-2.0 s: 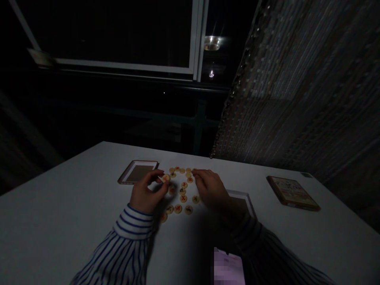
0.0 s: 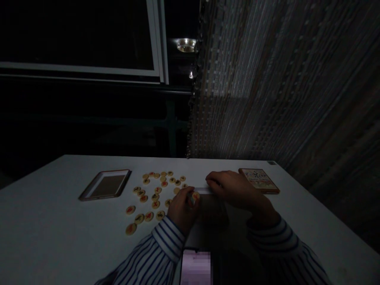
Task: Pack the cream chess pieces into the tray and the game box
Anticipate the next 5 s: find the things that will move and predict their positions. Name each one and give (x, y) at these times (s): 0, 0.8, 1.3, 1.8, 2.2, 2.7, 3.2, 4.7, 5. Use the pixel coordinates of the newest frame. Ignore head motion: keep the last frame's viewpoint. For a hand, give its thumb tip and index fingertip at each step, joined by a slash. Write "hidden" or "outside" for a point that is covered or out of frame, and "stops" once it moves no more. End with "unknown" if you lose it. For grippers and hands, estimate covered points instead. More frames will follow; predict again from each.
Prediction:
right hand: (210, 181)/(208, 183) (205, 196)/(201, 198) (205, 194)/(201, 196) (203, 194)/(200, 195) stops

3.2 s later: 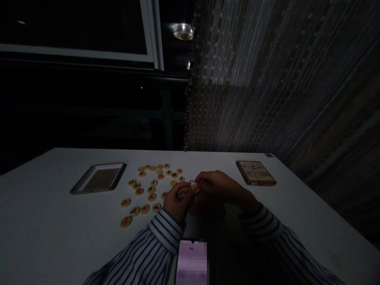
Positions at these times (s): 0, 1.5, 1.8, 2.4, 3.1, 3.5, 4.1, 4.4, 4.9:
round cream chess piece with red character: (196, 189) (196, 188) (196, 189) (194, 188) (200, 190) (202, 196) (201, 198) stops
left hand: (197, 192)/(191, 186) (197, 193)/(190, 186) (195, 191)/(190, 186) (193, 188)/(188, 186) (191, 189)/(189, 187) stops
right hand: (201, 185)/(196, 185) (200, 185)/(194, 185) (201, 185)/(195, 186) (197, 191)/(192, 185) (202, 192)/(202, 188) (204, 194)/(207, 194) (205, 197)/(206, 197) stops

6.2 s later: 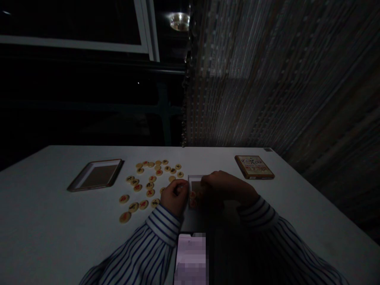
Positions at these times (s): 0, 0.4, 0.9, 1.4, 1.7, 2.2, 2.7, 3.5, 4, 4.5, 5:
round cream chess piece with red character: (125, 217) (125, 217) (125, 217) (125, 217) (125, 217) (125, 217) (125, 217) (127, 216) (128, 215) (124, 211) (123, 208)
left hand: (188, 185)/(187, 184) (188, 185)/(187, 184) (185, 182)/(183, 180) (164, 181)/(161, 177) (141, 183)/(138, 179) (117, 195)/(119, 194) (116, 203)/(117, 203) (129, 218)/(128, 208) (131, 218)/(131, 209) (127, 212)/(127, 206) (126, 211)/(126, 201)
right hand: (207, 188)/(205, 187) (206, 172)/(208, 174) (207, 169)/(207, 171) (207, 172)/(205, 170) (204, 172)/(201, 170) (191, 181)/(186, 177) (162, 187)/(160, 183) (142, 206)/(141, 204) (142, 208)/(140, 206) (143, 207)/(140, 204) (143, 200)/(140, 197)

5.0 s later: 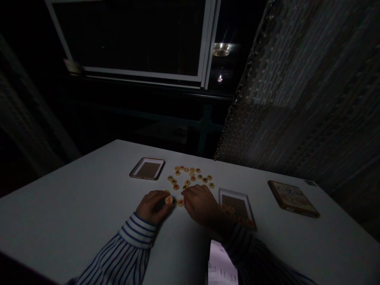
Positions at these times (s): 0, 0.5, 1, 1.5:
round cream chess piece with red character: (169, 200) (176, 198) (192, 194) (208, 191)
left hand: (170, 204)/(170, 196) (178, 202)/(177, 194) (194, 198)/(193, 190) (210, 195)/(208, 187)
right hand: (186, 199)/(181, 196) (203, 192)/(198, 187) (218, 193)/(213, 185) (228, 191)/(222, 184)

